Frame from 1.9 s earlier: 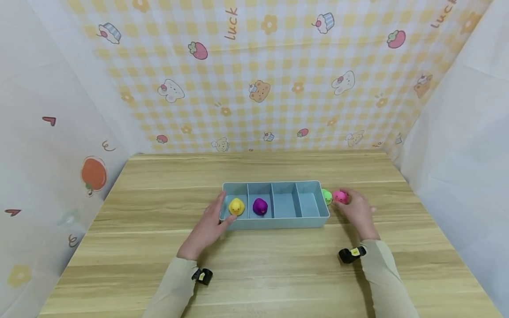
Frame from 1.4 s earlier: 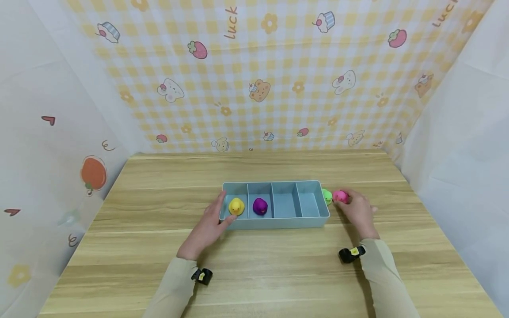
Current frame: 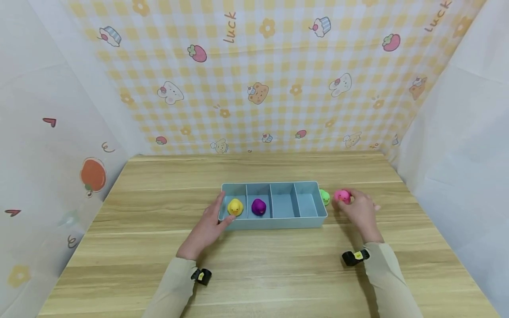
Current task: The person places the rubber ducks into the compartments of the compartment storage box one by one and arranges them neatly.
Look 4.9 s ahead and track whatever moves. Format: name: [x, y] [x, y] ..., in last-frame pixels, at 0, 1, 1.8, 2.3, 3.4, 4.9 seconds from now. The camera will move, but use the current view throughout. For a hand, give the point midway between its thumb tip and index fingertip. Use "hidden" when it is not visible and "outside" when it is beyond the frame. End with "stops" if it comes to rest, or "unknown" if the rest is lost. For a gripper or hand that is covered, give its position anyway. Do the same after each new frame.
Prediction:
pink rubber duck: [342, 196] [335, 193] [327, 194] [323, 196] [310, 196] [286, 203]
right hand: [340, 197] [332, 195] [326, 196] [321, 197] [308, 198] [284, 205]

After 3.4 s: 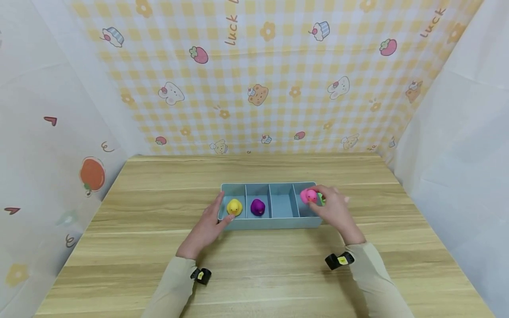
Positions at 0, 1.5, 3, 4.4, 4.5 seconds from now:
pink rubber duck: [309, 196] [285, 203] [281, 205] stops
right hand: [307, 198] [283, 205] [277, 208] [296, 196] [299, 194]

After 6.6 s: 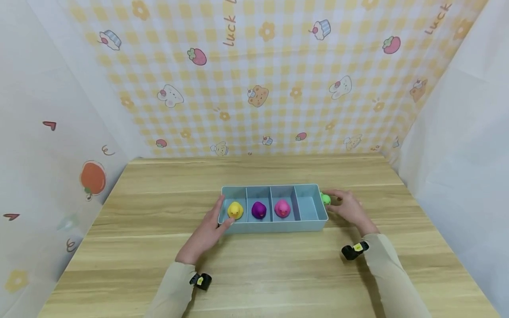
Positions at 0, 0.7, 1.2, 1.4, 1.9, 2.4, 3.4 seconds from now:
green rubber duck: [325, 200] [326, 200] [327, 197] [328, 196] [330, 193] [331, 188] [313, 195]
right hand: [323, 200] [323, 201] [325, 199] [326, 197] [329, 194] [329, 189] [311, 198]

